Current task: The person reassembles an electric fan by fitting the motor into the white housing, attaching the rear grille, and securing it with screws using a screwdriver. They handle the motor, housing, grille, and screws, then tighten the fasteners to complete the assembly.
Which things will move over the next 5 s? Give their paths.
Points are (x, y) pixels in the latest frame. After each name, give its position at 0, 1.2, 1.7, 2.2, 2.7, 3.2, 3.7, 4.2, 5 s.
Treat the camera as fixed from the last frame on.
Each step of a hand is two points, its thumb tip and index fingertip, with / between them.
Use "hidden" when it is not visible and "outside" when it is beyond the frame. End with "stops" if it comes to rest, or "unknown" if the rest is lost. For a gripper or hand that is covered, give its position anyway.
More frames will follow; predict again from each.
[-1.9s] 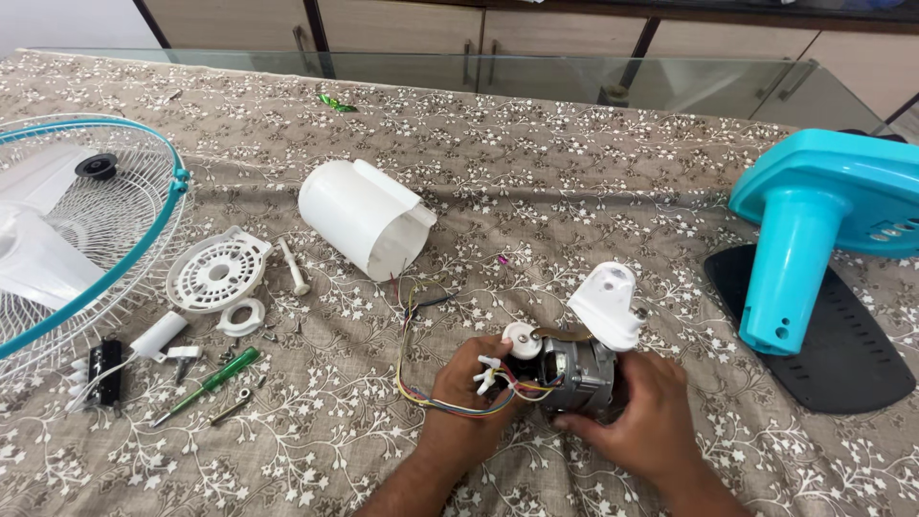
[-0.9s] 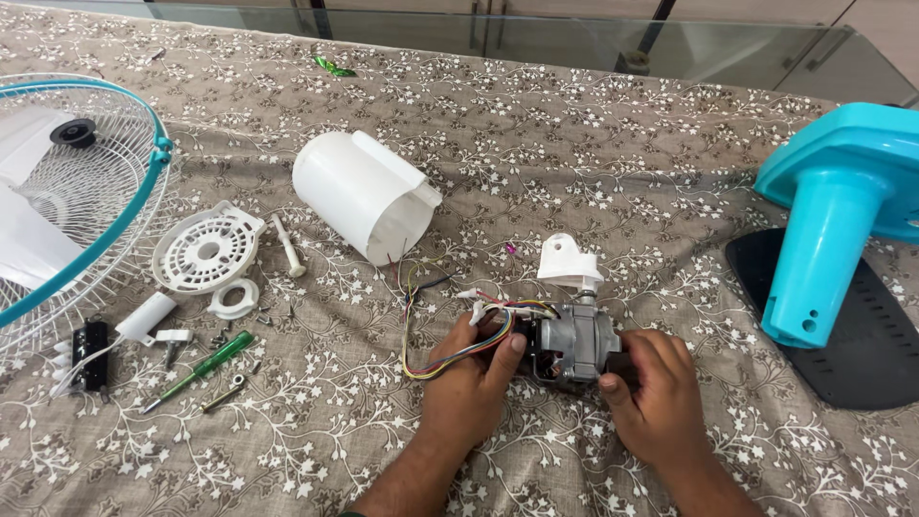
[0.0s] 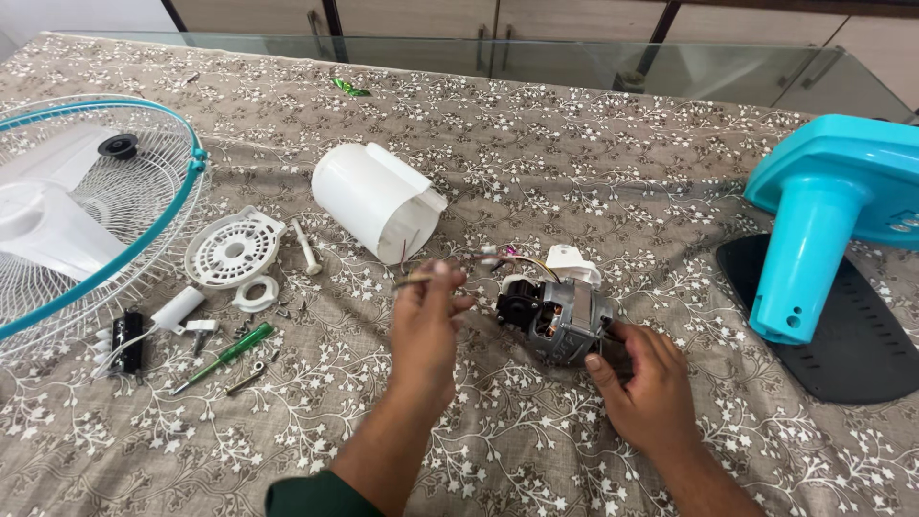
grey metal fan motor with wires and white bracket: (557, 320) (555, 310) (559, 308) (555, 310) (559, 305) (557, 305) (569, 329) (591, 343) (583, 340)
white cylindrical motor housing: (376, 201) (385, 189) (397, 197) (399, 201) (417, 255) (425, 258) (433, 259) (519, 281) (546, 299)
left hand: (443, 272)/(448, 269) (396, 188)/(337, 166) (401, 203)/(378, 228) (408, 195)/(390, 215) (396, 271)/(381, 259) (415, 280)/(374, 267) (441, 281)/(373, 269) (561, 343)/(441, 279) (577, 362)/(497, 282)
right hand: (589, 360)/(617, 330) (586, 361)/(604, 339) (591, 356)/(611, 335) (585, 356)/(603, 342) (599, 343)/(606, 335) (551, 346)/(582, 274) (548, 375)/(599, 315) (555, 369)/(624, 315) (553, 370)/(599, 313)

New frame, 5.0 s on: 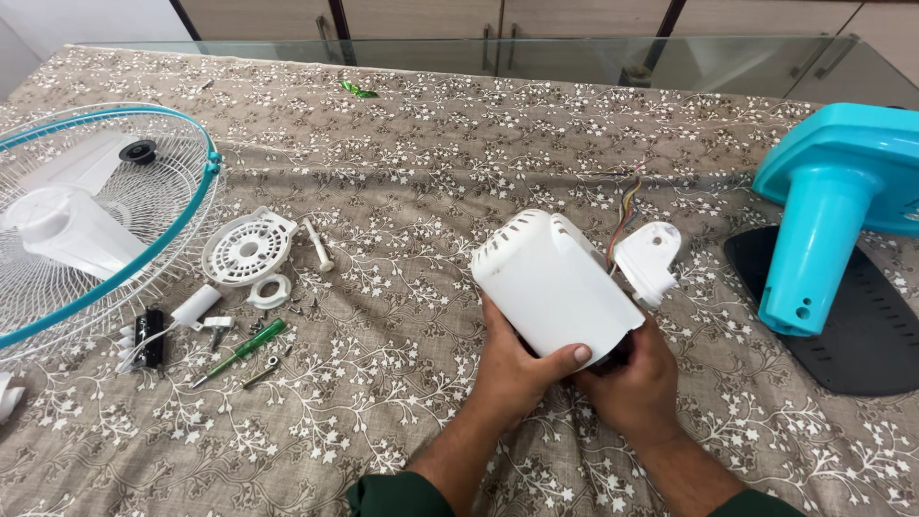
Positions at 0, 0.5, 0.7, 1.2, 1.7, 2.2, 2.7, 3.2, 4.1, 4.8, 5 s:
grey metal fan motor with wires and white bracket: (592, 327) (558, 311) (544, 306) (531, 299) (529, 302) (528, 297) (559, 305) (520, 283) (526, 302) (535, 293) (535, 293)
white cylindrical motor housing: (554, 287) (524, 277) (514, 273) (515, 276) (520, 280) (528, 284) (562, 286) (525, 268) (527, 272) (536, 272) (536, 272)
left hand: (586, 346)/(506, 272) (544, 322)/(502, 280) (521, 314)/(505, 277) (517, 315)/(501, 277) (502, 312)/(517, 291) (480, 301)/(527, 291) (518, 324)/(511, 275) (503, 309)/(469, 273) (497, 324)/(470, 261) (309, 291)/(272, 280) (306, 290)/(243, 262)
right hand: (562, 357)/(607, 300) (601, 350)/(612, 296) (590, 341)/(614, 306) (571, 336)/(559, 355) (554, 341)/(536, 356) (650, 302)/(644, 288) (623, 320)/(620, 260) (604, 332)/(587, 279) (577, 318)/(580, 301) (597, 322)/(609, 306) (597, 322)/(606, 304)

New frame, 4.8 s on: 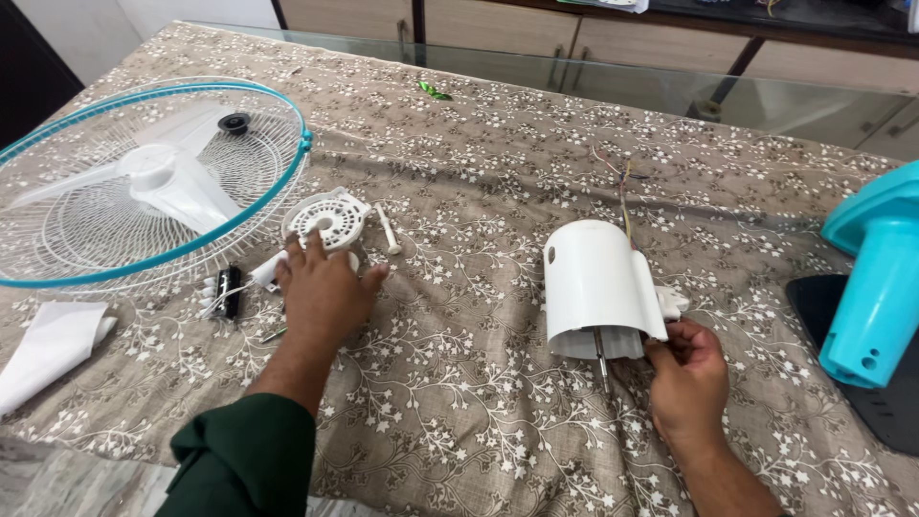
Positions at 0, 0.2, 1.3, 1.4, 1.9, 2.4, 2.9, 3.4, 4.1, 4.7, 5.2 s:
round white perforated grille cover: (324, 221) (319, 217) (668, 378) (678, 373) (713, 376) (687, 421) (637, 380) (636, 389) (619, 394) (608, 381) (606, 378)
left hand: (385, 271)/(350, 257) (381, 270)/(328, 237) (614, 374)/(615, 328) (608, 352)/(602, 302) (628, 349)/(639, 287) (642, 465)/(660, 438) (591, 384)/(589, 371) (603, 408)/(582, 370) (584, 402)/(572, 402) (571, 319)/(554, 290) (570, 325)/(569, 287)
right hand: (651, 342)/(665, 328) (651, 342)/(663, 326) (692, 387)/(678, 364) (714, 380)/(696, 355) (759, 379)/(708, 345) (729, 398)/(690, 371) (710, 411)/(665, 384) (631, 446)/(674, 393) (649, 414)/(682, 370) (632, 408)/(666, 357) (631, 406)/(664, 357)

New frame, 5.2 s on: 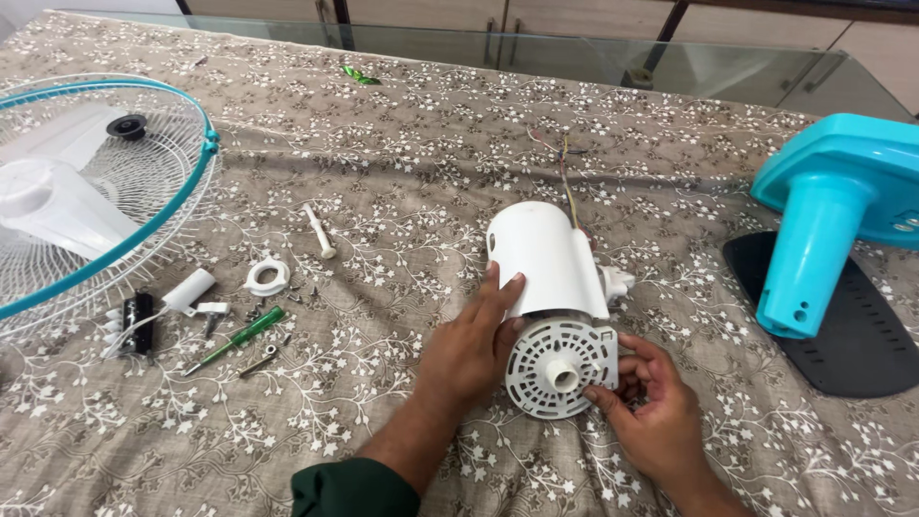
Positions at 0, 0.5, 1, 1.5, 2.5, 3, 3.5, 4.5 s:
grey metal fan motor with wires and white bracket: (543, 292) (516, 275) (498, 249) (512, 261) (562, 293) (561, 282) (563, 276) (552, 259)
white cylindrical motor housing: (543, 264) (515, 248) (490, 237) (504, 246) (549, 287) (546, 281) (546, 275) (547, 269)
round white perforated grille cover: (560, 369) (533, 320) (518, 283) (529, 307) (572, 305) (566, 297) (569, 294) (556, 270)
left hand: (519, 320)/(516, 279) (462, 291)/(463, 265) (450, 288)/(455, 256) (484, 295)/(458, 257) (543, 304)/(507, 268) (514, 261)/(517, 253) (523, 259)/(512, 254) (516, 246)/(506, 197)
right hand: (588, 393)/(616, 339) (570, 338)/(596, 306) (541, 289)/(548, 262) (556, 302)/(559, 267) (623, 295)/(590, 273) (608, 287)/(578, 269) (612, 281)/(583, 264) (587, 316)/(578, 267)

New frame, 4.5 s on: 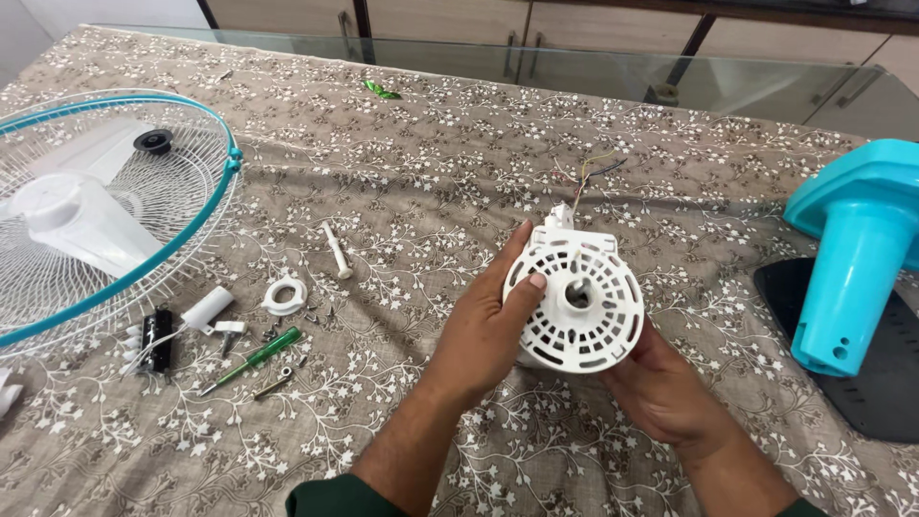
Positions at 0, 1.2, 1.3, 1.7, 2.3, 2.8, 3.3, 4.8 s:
grey metal fan motor with wires and white bracket: (573, 299) (562, 298) (568, 300) (569, 300) (570, 299) (571, 304) (576, 342) (576, 371)
white cylindrical motor housing: (566, 304) (556, 304) (557, 305) (556, 305) (549, 305) (551, 305) (556, 329) (552, 345)
round white perforated grille cover: (576, 303) (562, 306) (571, 309) (572, 309) (571, 306) (574, 312) (582, 359) (582, 392)
left hand: (533, 281)/(523, 226) (498, 289)/(510, 254) (503, 293)/(514, 259) (512, 294)/(518, 264) (532, 339)/(516, 260) (530, 345)/(517, 271) (549, 320)/(527, 315) (560, 339)/(550, 304)
right hand: (607, 351)/(598, 296) (600, 327)/(586, 277) (610, 327)/(597, 275) (615, 331)/(602, 277) (616, 330)/(609, 271) (617, 338)/(611, 278) (620, 361)/(614, 310) (616, 356)/(609, 302)

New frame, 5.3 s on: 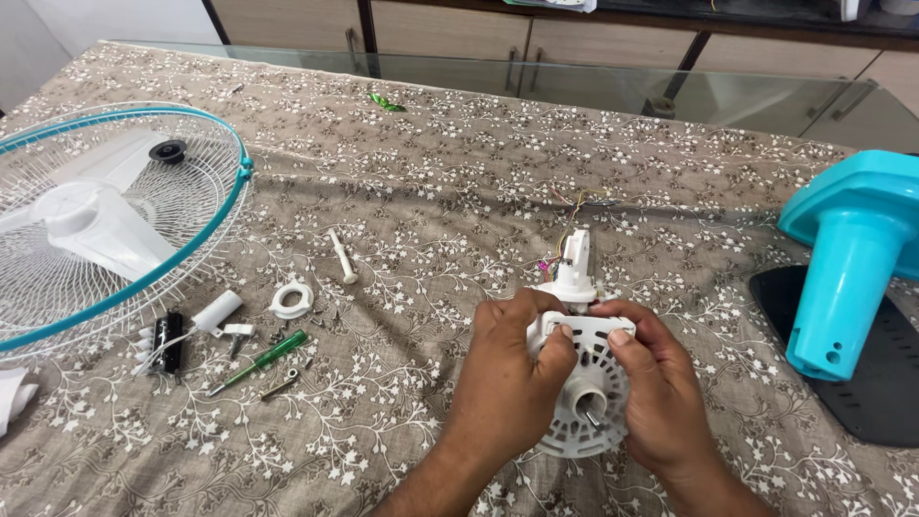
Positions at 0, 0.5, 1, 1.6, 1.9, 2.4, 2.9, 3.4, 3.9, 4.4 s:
round white perforated grille cover: (583, 388) (580, 390) (578, 389) (581, 389) (586, 383) (605, 393) (611, 393) (608, 391) stops
left hand: (560, 338)/(554, 308) (558, 338)/(552, 311) (557, 337)/(555, 316) (543, 343)/(558, 315) (552, 336)/(562, 296) (576, 367)/(583, 291) (587, 369)/(593, 298) (591, 353)/(609, 301) (598, 347)/(609, 302) (592, 341)/(603, 298)
right hand: (616, 337)/(598, 315) (611, 337)/(601, 325) (609, 335)/(601, 323) (610, 339)/(599, 311) (617, 329)/(605, 307) (610, 342)/(606, 331) (611, 340)/(620, 348) (610, 341)/(629, 353) (615, 336)/(634, 349) (613, 333)/(642, 353)

